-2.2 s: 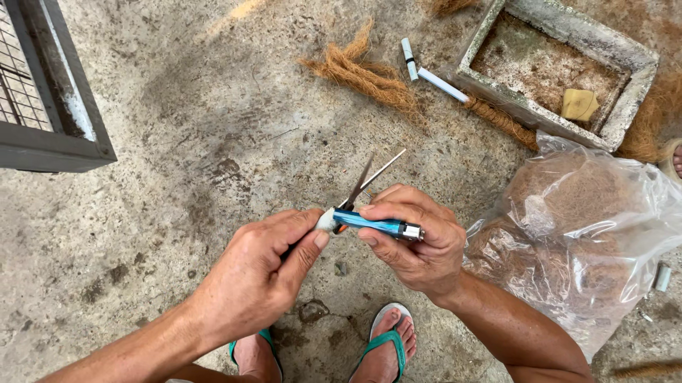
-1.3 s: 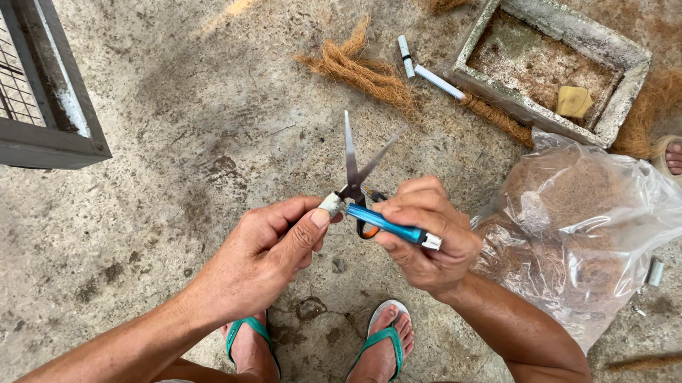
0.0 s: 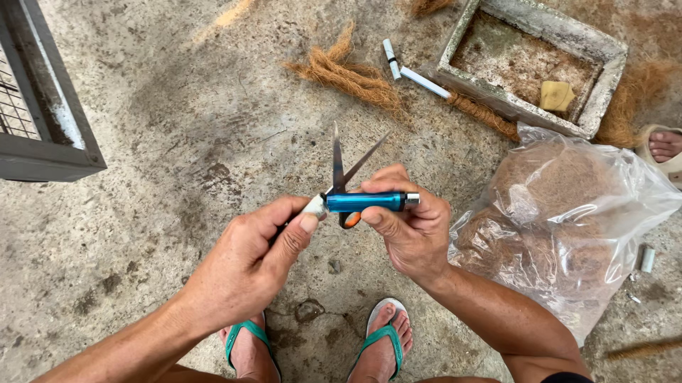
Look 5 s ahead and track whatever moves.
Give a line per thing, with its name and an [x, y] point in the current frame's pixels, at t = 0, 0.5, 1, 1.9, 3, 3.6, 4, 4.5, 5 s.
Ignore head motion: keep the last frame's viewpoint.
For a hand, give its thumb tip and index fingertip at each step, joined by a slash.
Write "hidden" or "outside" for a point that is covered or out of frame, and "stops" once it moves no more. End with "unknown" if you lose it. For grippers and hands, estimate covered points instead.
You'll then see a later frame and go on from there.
scissors with a gray pipe handle: [338, 188] [333, 188] [341, 209] [336, 195] [327, 199] [326, 198] [306, 176] [320, 186] [326, 202]
blue lighter: [371, 201] [364, 224] [367, 242] [368, 227] [363, 239] [367, 226] [385, 204] [381, 199] [373, 205]
left hand: [312, 225]/[322, 221] [305, 223]/[321, 217] [314, 248]/[320, 232] [311, 232]/[323, 214] [313, 233]/[316, 210] [319, 232]/[320, 206] [303, 210]/[300, 202] [293, 218]/[310, 217] [307, 219]/[320, 229]
right hand: [374, 223]/[371, 195] [354, 245]/[363, 217] [354, 264]/[362, 238] [358, 246]/[369, 219] [347, 255]/[360, 233] [351, 241]/[360, 217] [367, 206]/[365, 189] [354, 204]/[347, 193] [338, 217]/[330, 209]

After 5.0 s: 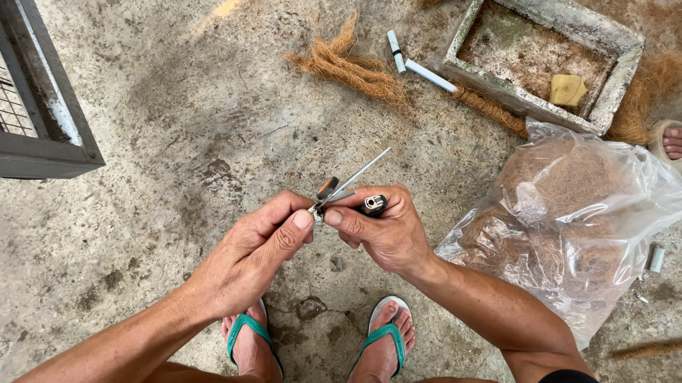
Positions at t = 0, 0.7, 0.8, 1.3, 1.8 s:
scissors with a gray pipe handle: [324, 202] [324, 205] [322, 209] [329, 225] [316, 189]
left hand: [305, 219]/[318, 229] [304, 220]/[316, 242] [304, 224]/[315, 244] [310, 237]/[325, 252] [296, 207]/[326, 203]
right hand: [336, 217]/[329, 209] [341, 214]/[332, 218] [338, 217]/[332, 220] [338, 226]/[349, 224] [356, 207]/[351, 202]

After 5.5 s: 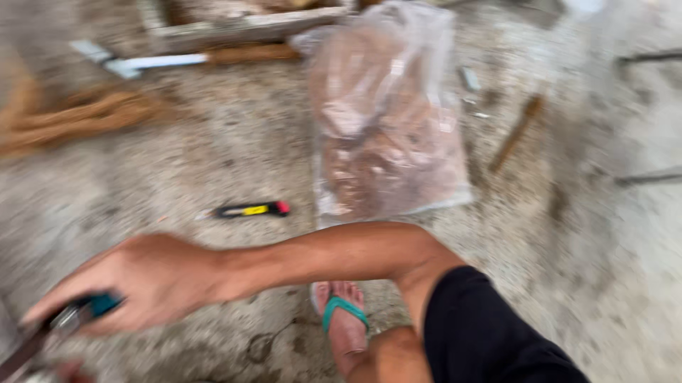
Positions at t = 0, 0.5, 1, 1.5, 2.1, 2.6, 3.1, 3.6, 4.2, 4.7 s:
scissors with a gray pipe handle: [27, 351] [7, 342] outside outside [5, 362] [15, 355] [6, 354] [1, 350] outside outside
blue lighter: [85, 312] [94, 278] [77, 276] [72, 339] [81, 343] [73, 346] [67, 346] [68, 346] [64, 344] [77, 310]
left hand: [63, 362]/[100, 323] outside/[37, 326] outside/[7, 319] outside/[7, 316] outside/[21, 320] outside/[34, 321] outside/[18, 322] outside/[16, 327] outside/[12, 335] outside
right hand: [77, 344]/[42, 320] [64, 322]/[18, 305] [71, 311]/[40, 297] [57, 331]/[94, 335] [72, 324]/[87, 346] [63, 324]/[77, 347] [51, 323]/[67, 349] [46, 326]/[61, 348] [40, 327]/[72, 352] [94, 318]/[66, 304]

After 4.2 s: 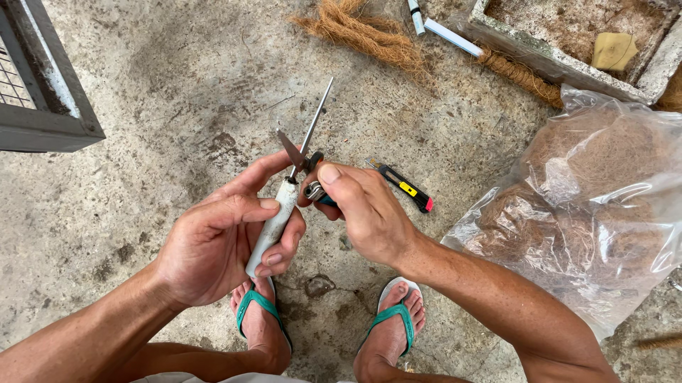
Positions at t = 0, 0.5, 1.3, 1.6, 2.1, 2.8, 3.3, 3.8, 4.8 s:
scissors with a gray pipe handle: [298, 163] [298, 157] [321, 173] [323, 174] [326, 184] [327, 192] [327, 187] [326, 185] [327, 162]
blue lighter: [321, 195] [360, 185] [358, 212] [355, 215] [356, 223] [358, 229] [356, 225] [355, 223] [388, 177]
left hand: [264, 204]/[300, 160] [264, 188]/[280, 186] [280, 205]/[287, 207] [287, 203]/[299, 212] [300, 215]/[317, 241] [298, 228]/[291, 259] [299, 225]/[301, 248] [300, 222]/[291, 253] [298, 191]/[324, 211]
right hand: [330, 175]/[312, 201] [369, 201]/[354, 174] [339, 229]/[343, 200] [339, 229]/[348, 197] [341, 237]/[346, 207] [338, 245]/[345, 216] [337, 242]/[341, 209] [337, 239]/[341, 207] [372, 200]/[370, 168]

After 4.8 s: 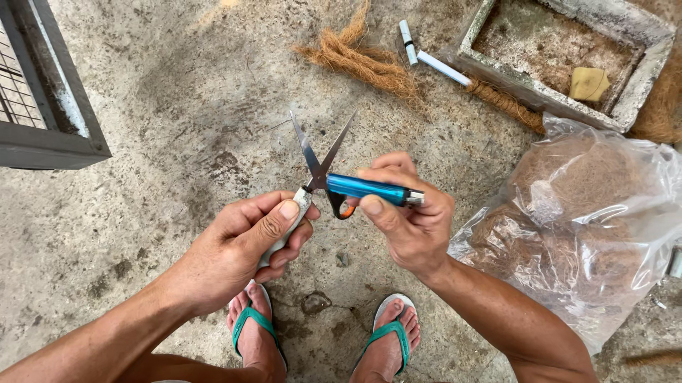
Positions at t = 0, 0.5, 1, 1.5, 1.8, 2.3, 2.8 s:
scissors with a gray pipe handle: [318, 179] [338, 177] [322, 185] [310, 190] [306, 163] [322, 167] [322, 164]
blue lighter: [374, 190] [363, 215] [318, 225] [355, 208] [400, 198] [359, 202] [373, 180]
left hand: [291, 206]/[316, 225] [316, 203]/[327, 223] unknown
right hand: [360, 211]/[357, 183] [347, 233]/[351, 207] [322, 245]/[318, 218] [355, 226]/[347, 200] [386, 217]/[389, 183] [342, 219]/[344, 187] [366, 195]/[364, 174]

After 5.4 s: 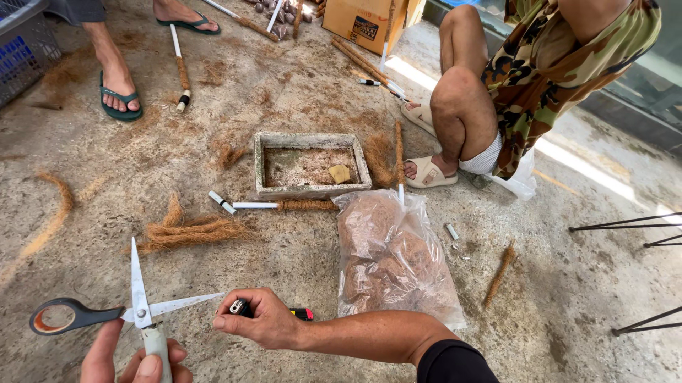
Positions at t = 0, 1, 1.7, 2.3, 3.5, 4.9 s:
scissors with a gray pipe handle: [142, 313] [148, 317] [157, 321] [160, 328] [132, 352] [127, 347]
blue lighter: [240, 309] [238, 300] [227, 306] [229, 305] [215, 321] [214, 328]
right hand: [221, 324]/[220, 324] [216, 314]/[219, 318] [205, 320]/[207, 322] [208, 317]/[210, 321] [193, 339]/[195, 342] [205, 341]/[193, 341]

